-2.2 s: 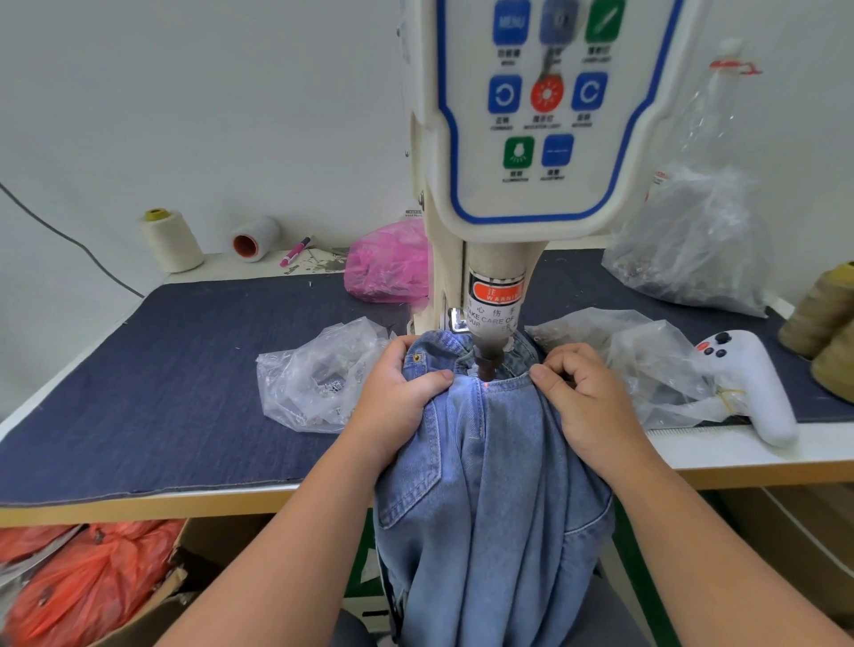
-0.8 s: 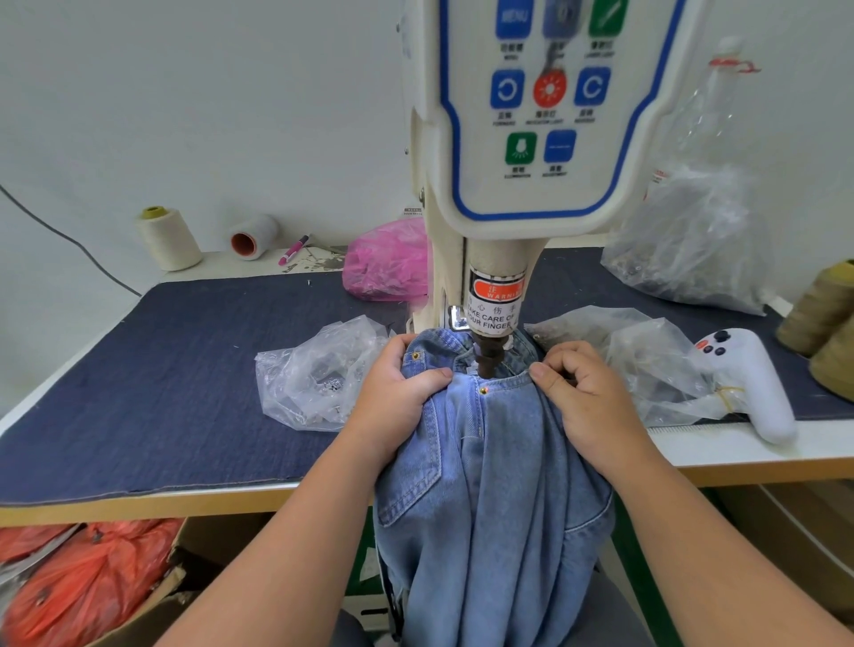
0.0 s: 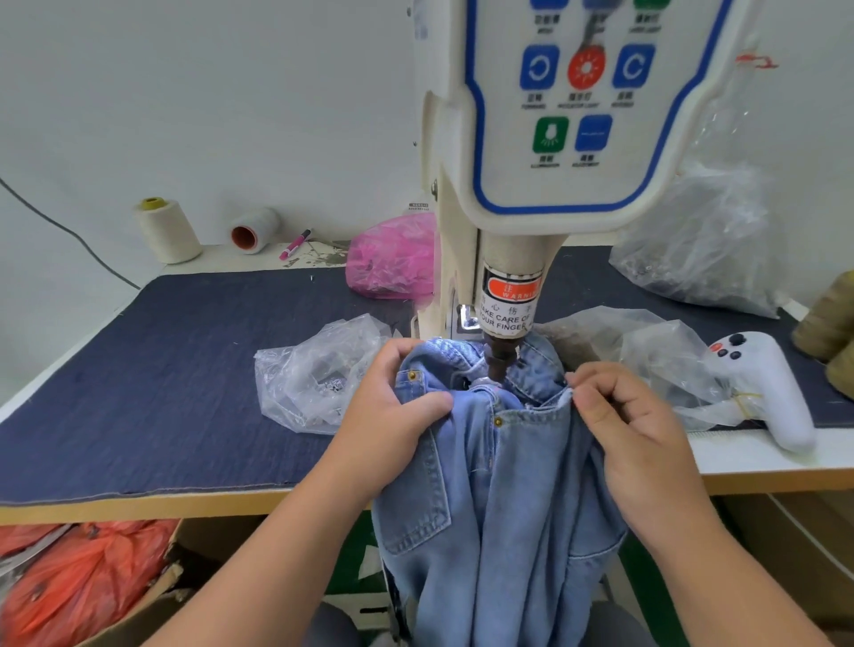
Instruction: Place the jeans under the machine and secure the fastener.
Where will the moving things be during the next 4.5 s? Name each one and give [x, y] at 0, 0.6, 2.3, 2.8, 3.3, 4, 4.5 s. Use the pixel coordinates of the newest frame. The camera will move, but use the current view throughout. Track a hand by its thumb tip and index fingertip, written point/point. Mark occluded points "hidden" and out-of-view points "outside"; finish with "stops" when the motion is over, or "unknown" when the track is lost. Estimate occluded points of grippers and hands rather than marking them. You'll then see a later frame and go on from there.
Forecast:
light blue jeans: [496, 500] [500, 499] [402, 586] [377, 579] [368, 583] [359, 633] [393, 606]
left hand: [449, 399]/[448, 358] [451, 409]/[460, 390] unknown
right hand: [575, 394]/[564, 399] [605, 361]/[590, 365] [528, 377]/[495, 397] [434, 324]/[446, 375] [428, 562]/[483, 579] [437, 612]/[441, 638] [480, 517]/[468, 504]

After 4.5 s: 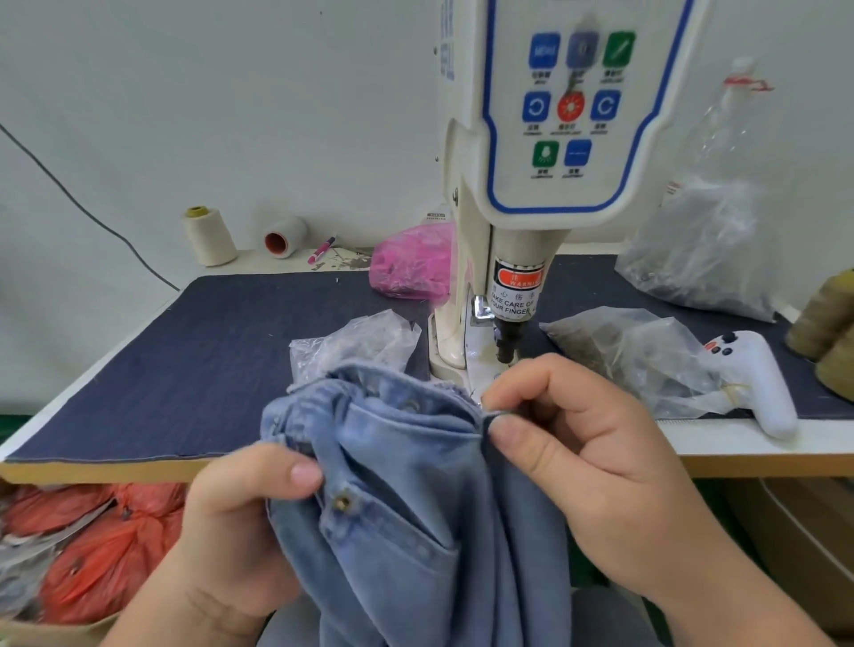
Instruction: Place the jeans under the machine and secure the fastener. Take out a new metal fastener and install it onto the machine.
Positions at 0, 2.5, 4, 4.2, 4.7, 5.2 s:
light blue jeans: [420, 514] [393, 511] [230, 421] [251, 404] [241, 357] [241, 357]
right hand: [489, 433]/[481, 428] [392, 501]/[380, 426] [530, 453]/[521, 431] [570, 436]/[562, 415] [561, 392]/[553, 379] [561, 395]/[555, 381]

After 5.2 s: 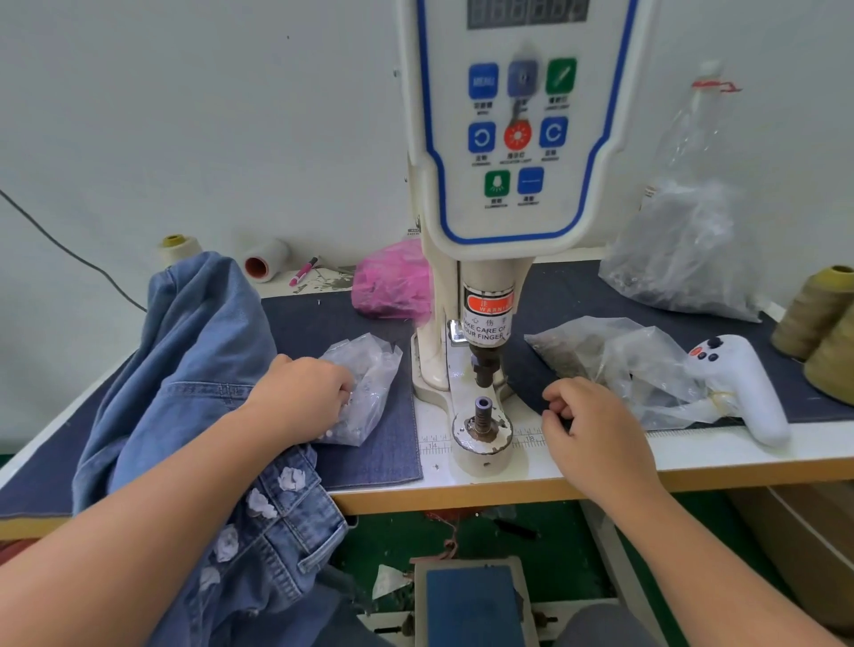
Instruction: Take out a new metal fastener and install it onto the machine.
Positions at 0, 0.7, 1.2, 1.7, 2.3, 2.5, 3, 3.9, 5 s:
small silver metal fastener: hidden hidden hidden hidden hidden hidden [379, 362] [481, 399] [484, 403]
left hand: [336, 382]/[338, 400] [339, 395]/[357, 397] [335, 380]/[354, 370] [343, 388]/[356, 396] [339, 395]/[358, 401] [344, 399]/[366, 403] [373, 351]/[381, 345] [487, 386]/[491, 392] [389, 383]/[401, 382]
right hand: [548, 412]/[541, 398] [546, 411]/[539, 397] [545, 413]/[540, 397] [544, 411]/[540, 396] [546, 412]/[540, 398] [545, 412]/[541, 397] [544, 412]/[540, 398] [545, 410]/[540, 396] [605, 379]/[593, 377]

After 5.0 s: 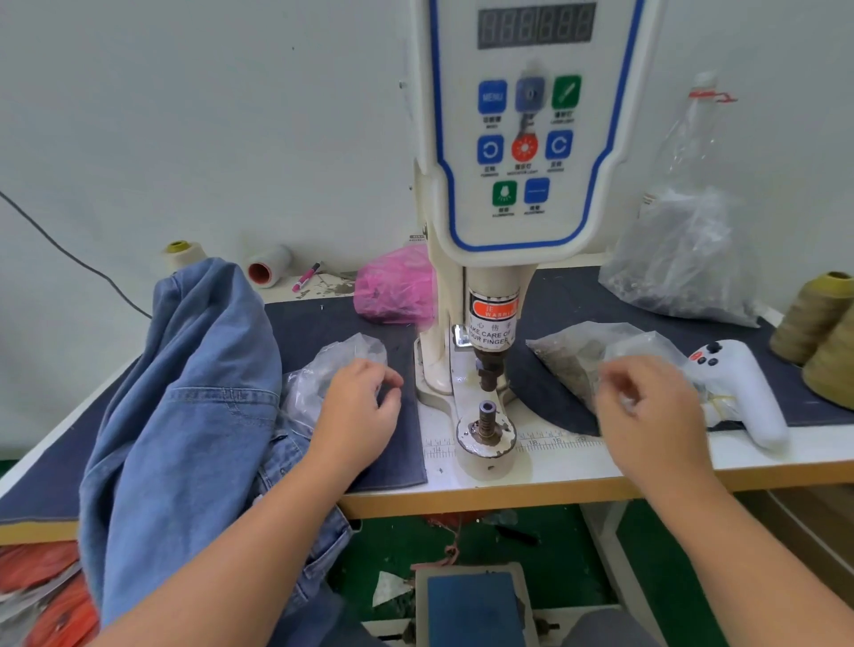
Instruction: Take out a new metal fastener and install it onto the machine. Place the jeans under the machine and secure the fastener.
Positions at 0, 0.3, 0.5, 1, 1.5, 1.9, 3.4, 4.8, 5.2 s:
light blue jeans: [194, 447] [194, 447] [194, 447] [194, 447] [194, 447] [194, 447] [194, 447] hidden [351, 481]
small brass fastener cap: hidden hidden hidden hidden [533, 395] [495, 391] [487, 389] hidden hidden
left hand: [394, 387]/[405, 386] [393, 393]/[399, 378] [372, 378]/[360, 359] [409, 391]/[410, 368] [408, 392]/[405, 367] stops
right hand: [607, 383]/[595, 381] [654, 401]/[631, 411] [622, 390]/[617, 405] [613, 378]/[610, 391] [529, 399]/[527, 384] [490, 397]/[500, 385] [500, 409]/[508, 387] [416, 439]/[394, 450] [373, 440]/[354, 358]

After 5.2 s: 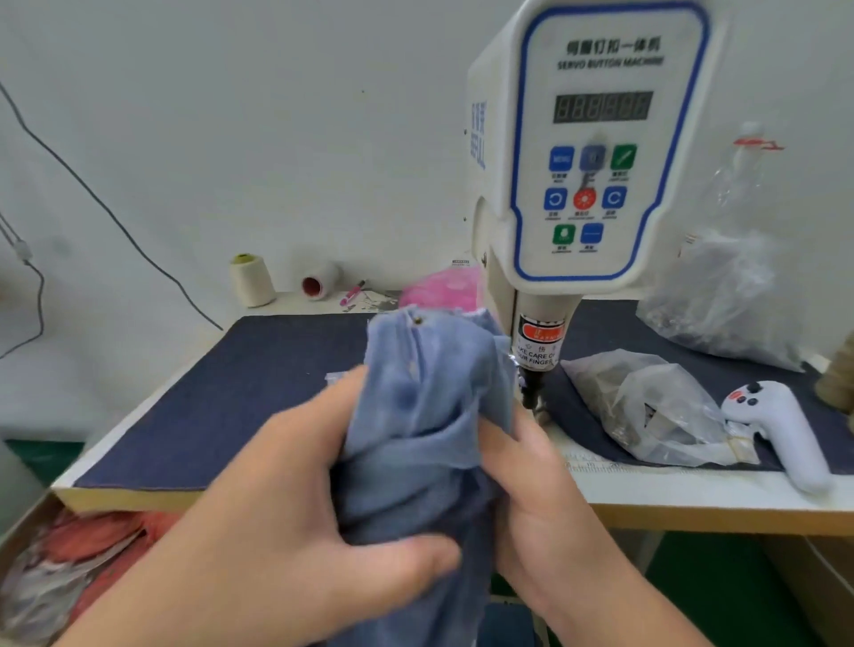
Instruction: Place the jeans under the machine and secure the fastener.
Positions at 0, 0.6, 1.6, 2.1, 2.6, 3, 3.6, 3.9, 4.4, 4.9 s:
light blue jeans: [420, 467] [530, 532] [595, 574] [600, 571] [563, 608] [519, 590] [550, 615] [562, 611] [610, 624] [582, 617]
left hand: [454, 543]/[481, 404] [424, 459]/[429, 461] [580, 561]/[543, 547] [585, 582]/[544, 582] [573, 583]/[547, 589] [578, 612]/[500, 561] [587, 617]/[567, 551] [556, 586]/[558, 568] [613, 600]/[556, 597] [590, 577]/[571, 556]
right hand: [453, 427]/[424, 364] [548, 543]/[586, 440] [575, 625]/[584, 500] outside/[609, 533] [571, 592]/[564, 563] [548, 622]/[567, 628] [595, 630]/[566, 628] [612, 601]/[578, 578] [597, 539]/[577, 552] [620, 589]/[600, 574]

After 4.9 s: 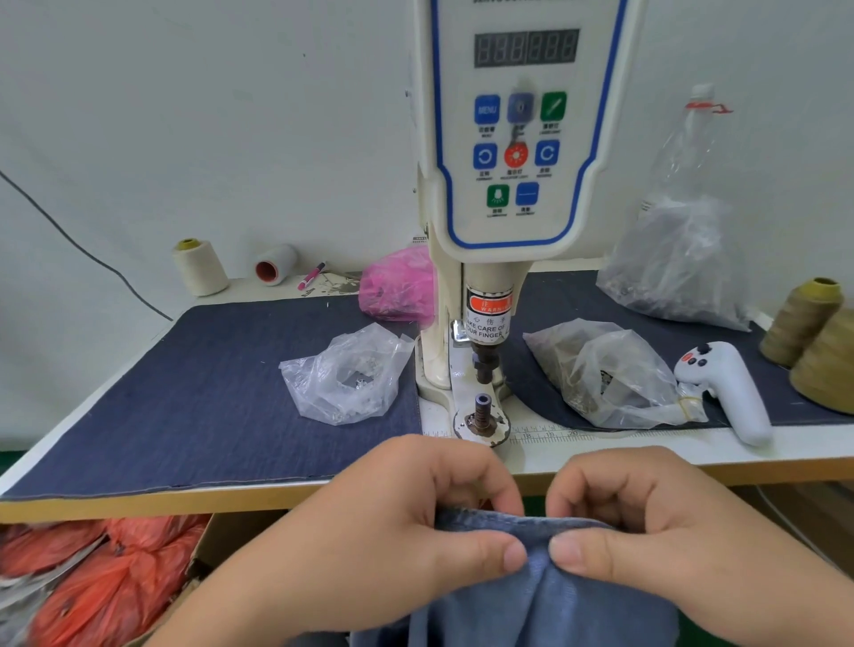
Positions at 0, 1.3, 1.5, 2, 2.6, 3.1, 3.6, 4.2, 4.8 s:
light blue jeans: [534, 587] [498, 539] [491, 534] [491, 497] [489, 490] [486, 492] [484, 493] [484, 504] [486, 500]
left hand: [532, 552]/[514, 531] [507, 457]/[463, 493] [496, 475]/[477, 503] [468, 428]/[451, 443] [461, 400]/[455, 422] [463, 402]/[452, 422] [464, 405]/[443, 427] [455, 407]/[447, 424] [455, 408]/[436, 422]
right hand: [559, 562]/[544, 547] [543, 498]/[559, 510] [562, 509]/[575, 512] [503, 403]/[505, 413] [507, 397]/[511, 410] [512, 404]/[515, 416] stops

